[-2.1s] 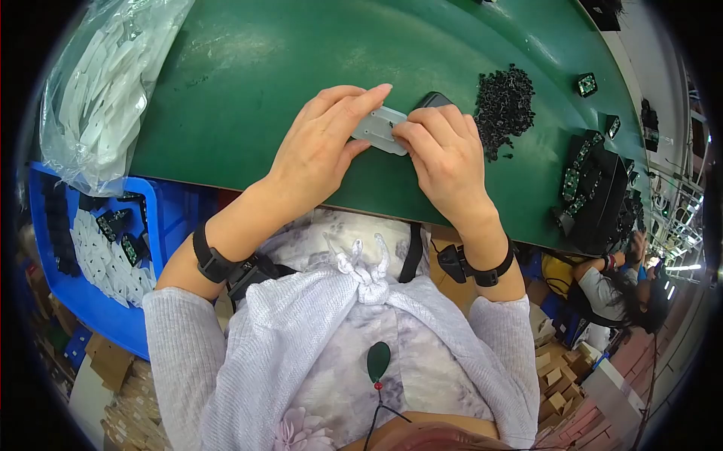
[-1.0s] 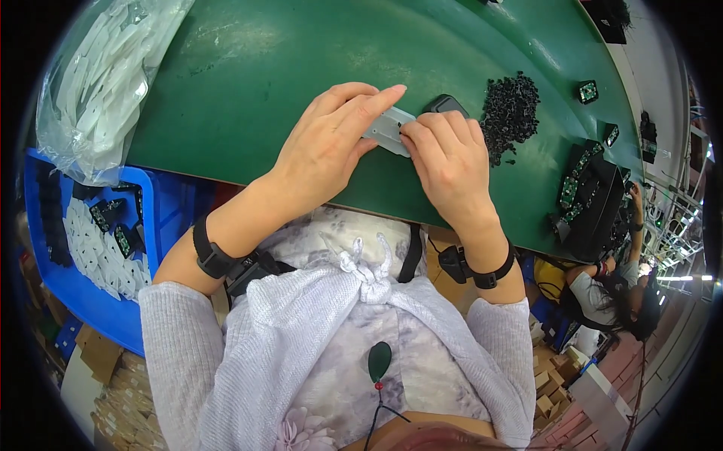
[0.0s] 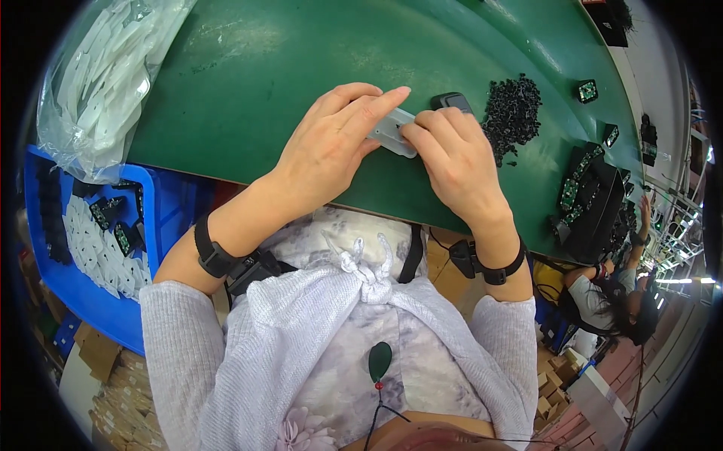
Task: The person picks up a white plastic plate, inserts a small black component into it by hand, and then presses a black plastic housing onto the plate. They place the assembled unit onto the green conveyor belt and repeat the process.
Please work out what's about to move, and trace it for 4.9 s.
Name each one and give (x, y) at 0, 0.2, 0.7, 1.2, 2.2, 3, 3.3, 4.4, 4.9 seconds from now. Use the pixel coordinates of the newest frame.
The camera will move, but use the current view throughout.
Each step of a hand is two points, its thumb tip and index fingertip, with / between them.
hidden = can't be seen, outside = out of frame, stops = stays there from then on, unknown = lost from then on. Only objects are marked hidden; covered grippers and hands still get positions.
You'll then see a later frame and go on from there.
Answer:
white plastic plate: (394, 132) hidden hidden hidden (404, 124) (461, 139) (510, 75) outside (550, 2)
black plastic housing: (451, 105) (453, 120) (393, 130) (386, 126) (407, 107) (468, 97) (489, 32) outside (543, 6)
white plastic plate: hidden hidden hidden hidden hidden hidden hidden (81, 58) (170, 6)
right hand: (420, 144)/(416, 130) (449, 138)/(462, 106) (409, 152)/(407, 118) (403, 147)/(397, 120) (399, 120)/(419, 83) (463, 123)/(476, 68) (521, 65)/(516, 25) outside (566, 48)/(565, 44)

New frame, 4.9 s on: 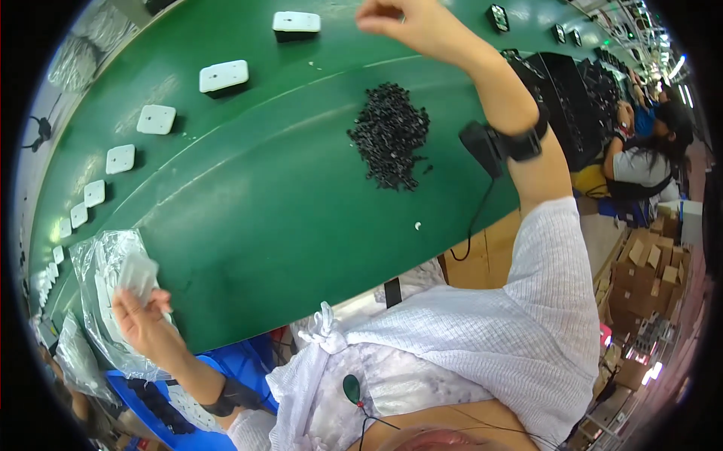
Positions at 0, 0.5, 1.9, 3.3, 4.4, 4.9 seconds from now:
white plastic plate: (137, 277) (308, 217) (340, 200) (256, 226) hidden hidden
small black pin: hidden hidden (336, 226) (255, 224) hidden hidden
black plastic housing: hidden hidden hidden (512, 93) (310, 211) (322, 208)
left hand: (118, 294)/(128, 284) (295, 226)/(300, 222) (339, 238)/(334, 224) (238, 211)/(224, 202) (276, 248)/(258, 210) (285, 249)/(287, 217)
right hand: (364, 27)/(366, 19) (427, 172)/(426, 166) (350, 226)/(355, 224) (492, 117)/(509, 109) (320, 239)/(304, 213) (320, 233)/(302, 212)

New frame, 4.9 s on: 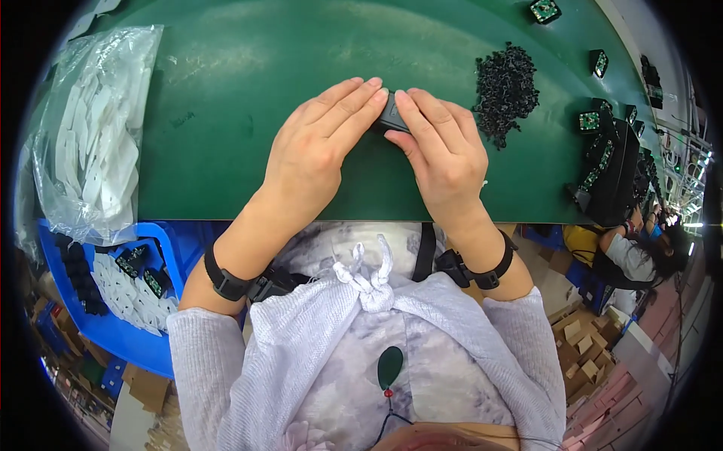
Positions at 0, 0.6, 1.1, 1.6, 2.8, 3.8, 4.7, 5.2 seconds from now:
white plastic plate: hidden (387, 98) (396, 94) (398, 96) outside stops
black plastic housing: (391, 114) (386, 82) (390, 66) (385, 68) outside stops
white plastic plate: hidden hidden hidden hidden hidden (389, 113) (452, 119) (453, 108)
small black pin: hidden hidden hidden hidden hidden hidden (456, 118) (441, 123)
left hand: (349, 127)/(379, 93) (375, 108)/(370, 76) (398, 118)/(381, 107) (401, 116)/(383, 100) (94, 122)/(92, 115) (372, 108)/(374, 101) (437, 120)/(452, 112) (436, 127)/(438, 118)
right hand: (396, 133)/(403, 97) (426, 87)/(413, 58) (454, 112)/(434, 66) (440, 103)/(434, 59) outside (521, 99)/(528, 97) (470, 128)/(474, 122) (456, 124)/(466, 128)

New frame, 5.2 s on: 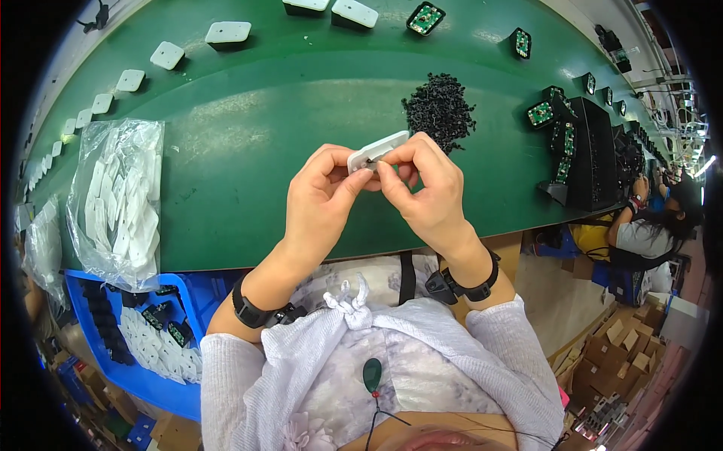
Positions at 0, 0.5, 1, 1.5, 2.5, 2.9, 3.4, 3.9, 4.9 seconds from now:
white plastic plate: (377, 150) (374, 166) (338, 140) (303, 134) (317, 141) (319, 142) (316, 139) (316, 136) (316, 128)
small black pin: (372, 165) (349, 149) (328, 134) (299, 124) (318, 139) (319, 137) (316, 137) hidden hidden
black plastic housing: (426, 18) (426, 18) (426, 18) (416, 27) (359, 76) (359, 76) (365, 79) (306, 143) (300, 114)
left hand: (365, 170)/(366, 162) (361, 176)/(359, 176) (305, 127)/(311, 118) (294, 101)/(299, 101) (302, 156)/(307, 118) (301, 157)/(308, 120) (299, 151)/(301, 108) (271, 161)/(294, 129) (295, 145)/(290, 130)
right hand: (386, 162)/(393, 163) (379, 171)/(397, 152) (370, 115)/(370, 97) (413, 11)/(417, 9) (343, 133)/(336, 123) (342, 138)/(327, 134) (376, 82)/(368, 61) (328, 145)/(310, 126) (317, 115)/(309, 87)

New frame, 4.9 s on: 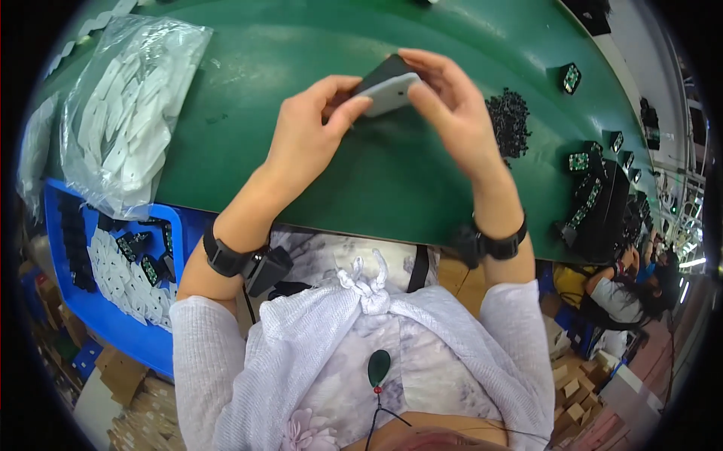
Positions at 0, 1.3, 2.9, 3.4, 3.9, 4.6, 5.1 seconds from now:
white plastic plate: (387, 95) (490, 18) outside stops
black plastic housing: (382, 74) (476, 26) (448, 7) stops
white plastic plate: hidden hidden (456, 179) (453, 152) (449, 141) (465, 175) (444, 151)
small black pin: hidden hidden (470, 166) (454, 165) hidden hidden (435, 143)
left hand: (362, 104)/(358, 86) (142, 106)/(141, 74) (449, 162)/(466, 157) (441, 160)/(446, 130) (439, 158)/(439, 150) (450, 178)/(442, 178) (411, 129)/(416, 120)
right hand: (408, 84)/(404, 52) (483, 16)/(477, 4) (473, 171)/(480, 164) (464, 175)/(468, 175) (450, 157)/(456, 160) (453, 177)/(472, 181) (461, 177)/(463, 159)

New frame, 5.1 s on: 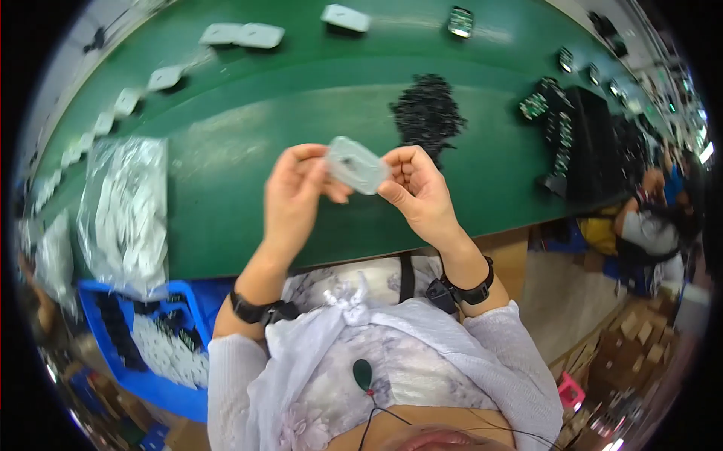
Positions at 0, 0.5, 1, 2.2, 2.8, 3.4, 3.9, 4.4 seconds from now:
white plastic plate: (358, 165) (273, 168) (298, 162) hidden (336, 158) (374, 30) (378, 21) (347, 16)
small black pin: (347, 161) (277, 160) (294, 156) hidden hidden hidden hidden hidden
black plastic housing: (554, 184) (543, 175) (514, 188) (331, 178) (317, 145) (358, 25) (370, 32) (344, 29)
left hand: (322, 159)/(327, 150) (264, 139)/(269, 136) (303, 175)/(285, 139) (298, 202)/(314, 170) (322, 175)/(322, 166) (220, 168)/(209, 147) (101, 208)/(95, 201) (97, 202)/(94, 204)
right hand: (377, 181)/(381, 162) (539, 180)/(546, 164) (513, 192)/(520, 171) (347, 192)/(322, 170) (331, 158)/(333, 122) (379, 28)/(364, 5) (375, 17)/(367, 14) (433, 37)/(428, 29)

